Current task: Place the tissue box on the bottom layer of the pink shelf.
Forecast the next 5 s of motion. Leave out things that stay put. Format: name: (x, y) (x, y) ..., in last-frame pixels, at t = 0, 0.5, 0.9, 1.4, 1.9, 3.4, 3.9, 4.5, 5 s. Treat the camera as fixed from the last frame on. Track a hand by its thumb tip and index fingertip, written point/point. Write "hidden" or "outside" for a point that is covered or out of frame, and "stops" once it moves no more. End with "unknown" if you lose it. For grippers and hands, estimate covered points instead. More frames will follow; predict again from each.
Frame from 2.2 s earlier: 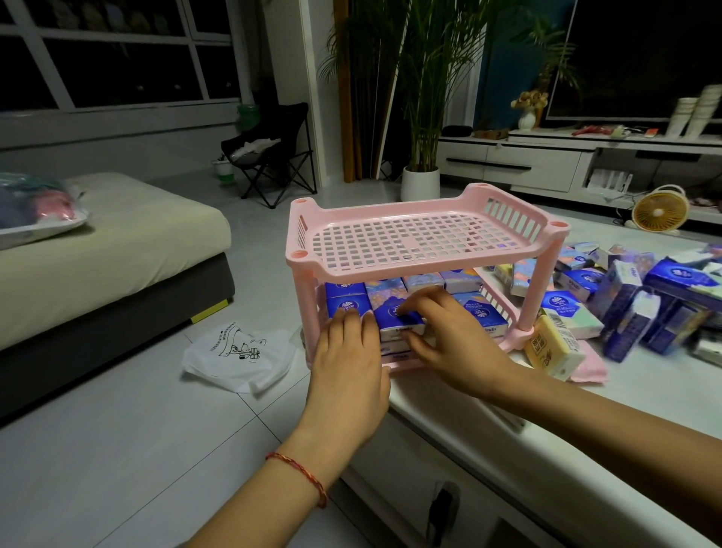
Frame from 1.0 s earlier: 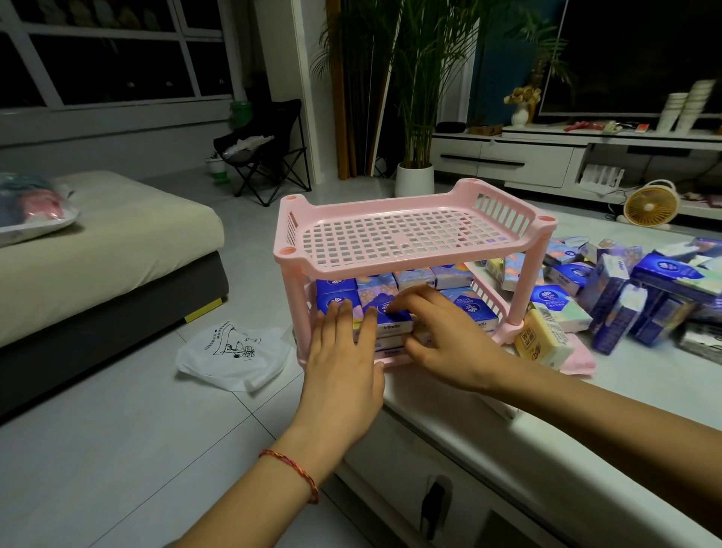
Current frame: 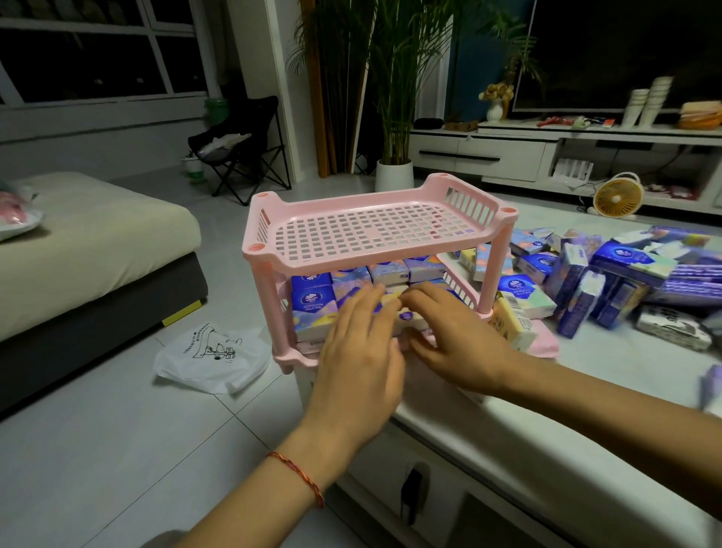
blue and mint tissue pack: hidden outside outside (721, 485) outside (376, 349) (432, 322) (451, 295) (444, 288)
blue and yellow tissue pack: hidden hidden outside outside outside (400, 293) stops
left hand: (403, 348)/(405, 313) (659, 485)/(655, 436) outside outside/(677, 421) outside/(686, 442) (405, 378)/(373, 297) (457, 354)/(412, 275) (425, 329)/(414, 277) (425, 324)/(410, 274)
right hand: (413, 335)/(400, 315) outside/(719, 368) outside outside outside (410, 309)/(392, 276) (442, 319)/(442, 316) (463, 313)/(465, 295) (465, 312)/(456, 284)

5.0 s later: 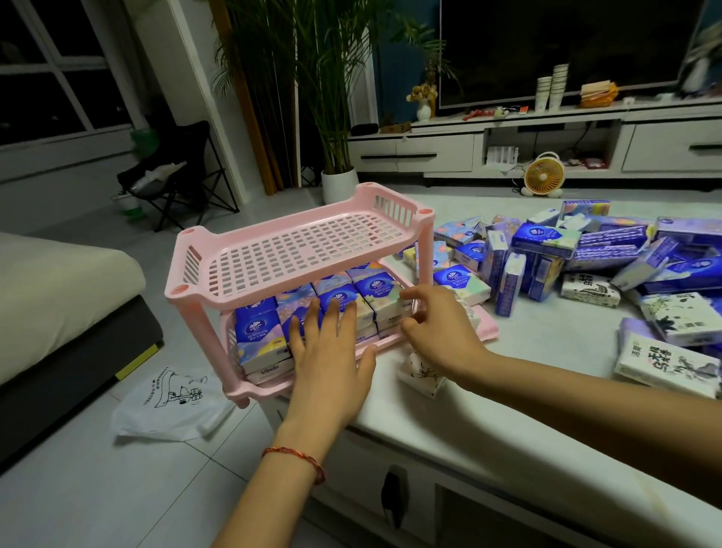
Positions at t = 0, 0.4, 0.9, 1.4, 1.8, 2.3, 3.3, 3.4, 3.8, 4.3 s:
pink two-tier plastic shelf: (305, 288) (305, 288) (305, 288) (305, 288) (305, 288) (317, 288) (400, 295) (411, 294) stops
blue and mint tissue pack: (382, 294) (363, 290) hidden hidden hidden (388, 307) stops
white ink-print tissue pack: (423, 374) (423, 374) (423, 374) (423, 374) (423, 374) (427, 374) (540, 372) (567, 375) (430, 380) hidden
left hand: (370, 331)/(349, 286) (285, 314)/(282, 290) (289, 300)/(276, 285) (298, 303)/(289, 282) (317, 299)/(321, 296) (234, 338)/(217, 317) (517, 400)/(539, 333) (519, 398)/(553, 335) (370, 395)/(378, 379) (399, 412)/(411, 393)
right hand: (406, 313)/(395, 287) (356, 283)/(352, 269) (335, 286)/(338, 269) (334, 290)/(339, 276) (354, 286)/(347, 274) (419, 385)/(387, 342) (543, 364)/(530, 334) (569, 361)/(547, 337) (453, 397)/(442, 372) (423, 398)/(417, 385)

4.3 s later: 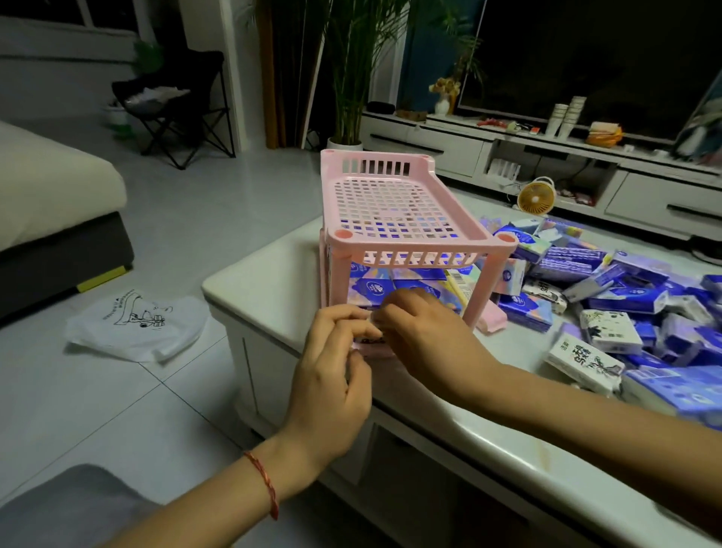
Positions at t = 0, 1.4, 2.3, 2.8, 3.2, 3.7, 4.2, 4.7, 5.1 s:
pink two-tier plastic shelf: (397, 251) (397, 251) (397, 251) (385, 249) (331, 248) (330, 235) (336, 232) (371, 244) (383, 244)
white ink-print tissue pack: hidden (386, 320) (386, 322) (359, 325) (359, 325) (359, 325) (359, 325) hidden hidden
white ink-print tissue pack: (584, 363) (448, 334) (419, 326) (405, 329) (405, 329) (405, 329) (405, 329) hidden hidden
left hand: (363, 342)/(377, 328) (379, 359)/(382, 317) (381, 365)/(387, 324) (393, 383)/(404, 364) (329, 342)/(314, 351) (254, 295)/(239, 310) (300, 301)/(283, 284) (312, 298)/(324, 289) (335, 289)/(352, 281)
right hand: (384, 343)/(382, 333) (427, 350)/(444, 318) (433, 354)/(422, 326) (451, 324)/(451, 307) (341, 346)/(314, 311) (427, 240)/(423, 233) (413, 272)/(423, 271) (357, 348)/(345, 291) (436, 321)/(414, 300)

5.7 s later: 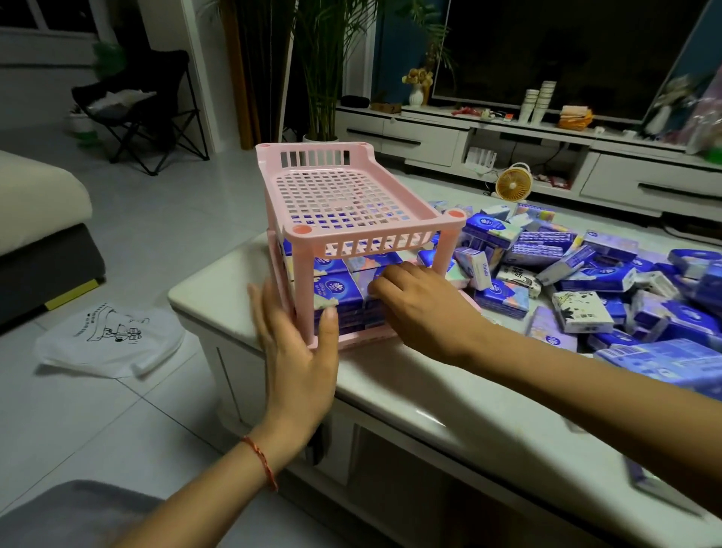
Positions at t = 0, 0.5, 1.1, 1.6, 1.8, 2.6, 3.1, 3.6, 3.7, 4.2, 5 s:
white ink-print tissue pack: (577, 387) (577, 387) (551, 371) (367, 296) (338, 324) (346, 319) hidden hidden hidden (346, 311) (347, 318)
white leaf-print tissue pack: (582, 311) (582, 311) (582, 311) (582, 311) (582, 311) (610, 295) (542, 273) (390, 308) (390, 302) (393, 308) (424, 252)
left hand: (338, 304)/(296, 265) (440, 373)/(452, 336) (446, 375)/(457, 347) (333, 371)/(351, 363) (326, 371)/(344, 366) (410, 343)/(435, 349) (371, 366)/(360, 312) (361, 379)/(345, 303) (357, 400)/(341, 320) (359, 389)/(346, 316) (323, 326)/(304, 284)
right hand: (398, 309)/(395, 304) (500, 336)/(486, 307) (551, 386)/(549, 360) (375, 305)/(365, 281) (351, 325)/(344, 312) (562, 295)/(593, 288) (520, 293)/(536, 250) (377, 324)/(387, 282) (380, 320)/(391, 277) (401, 322)/(403, 301) (433, 270)/(445, 274)

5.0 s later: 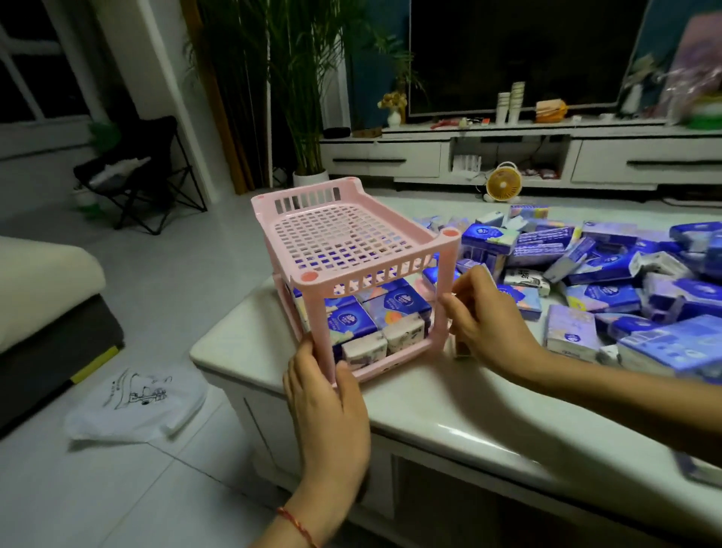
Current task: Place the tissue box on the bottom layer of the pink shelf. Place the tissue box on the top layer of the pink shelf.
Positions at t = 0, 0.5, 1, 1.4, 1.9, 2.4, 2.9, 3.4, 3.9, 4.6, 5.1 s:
pink two-tier plastic shelf: (352, 275) (331, 276) (337, 264) (334, 267) (346, 272) stops
blue and mint tissue pack: (489, 238) (489, 238) (489, 238) (489, 238) (489, 238) (496, 236) (480, 128) (275, 239) (288, 237) (279, 236) (274, 238)
blue and peach tissue pack: hidden hidden hidden hidden hidden (487, 268) (487, 268) (487, 268) (492, 262) (375, 158) (316, 228)
left hand: (343, 362)/(318, 324) (459, 358)/(410, 301) (271, 292)/(249, 265) (256, 310)/(241, 298) (357, 333)/(346, 280) (477, 321)/(498, 323) (393, 260)/(411, 238) (293, 267)/(311, 252) (298, 235)/(296, 249) (311, 235)/(313, 232) (295, 243)/(295, 244)
right hand: (440, 289)/(452, 291) (467, 284)/(457, 267) (439, 279)/(447, 276) (447, 268)/(450, 269) (494, 276)/(475, 254) (510, 268)/(502, 220) (481, 145)/(490, 124) (287, 249)/(281, 242) (475, 279)/(488, 259) (376, 174)/(381, 157) (327, 232)/(308, 215)

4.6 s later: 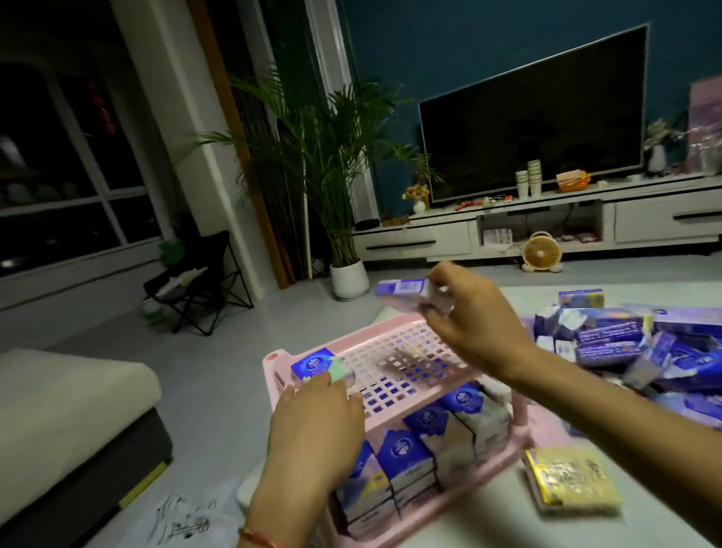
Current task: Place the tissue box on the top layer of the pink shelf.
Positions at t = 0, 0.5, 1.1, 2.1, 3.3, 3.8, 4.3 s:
blue and peach tissue pack: (413, 295) (359, 355) stops
blue and pastel tissue pack: hidden hidden hidden (540, 342) (390, 341) stops
left hand: (356, 374)/(357, 365) (340, 384)/(339, 380) (352, 379)/(357, 370) (509, 463)/(527, 453) (368, 388)/(351, 350) (368, 384)/(353, 358) (368, 377)/(347, 357)
right hand: (414, 304)/(417, 286) (370, 359)/(349, 341) (428, 302)/(406, 291) (545, 347)/(543, 323) (419, 316)/(433, 318) (410, 340)/(415, 335) (404, 342)/(396, 319)

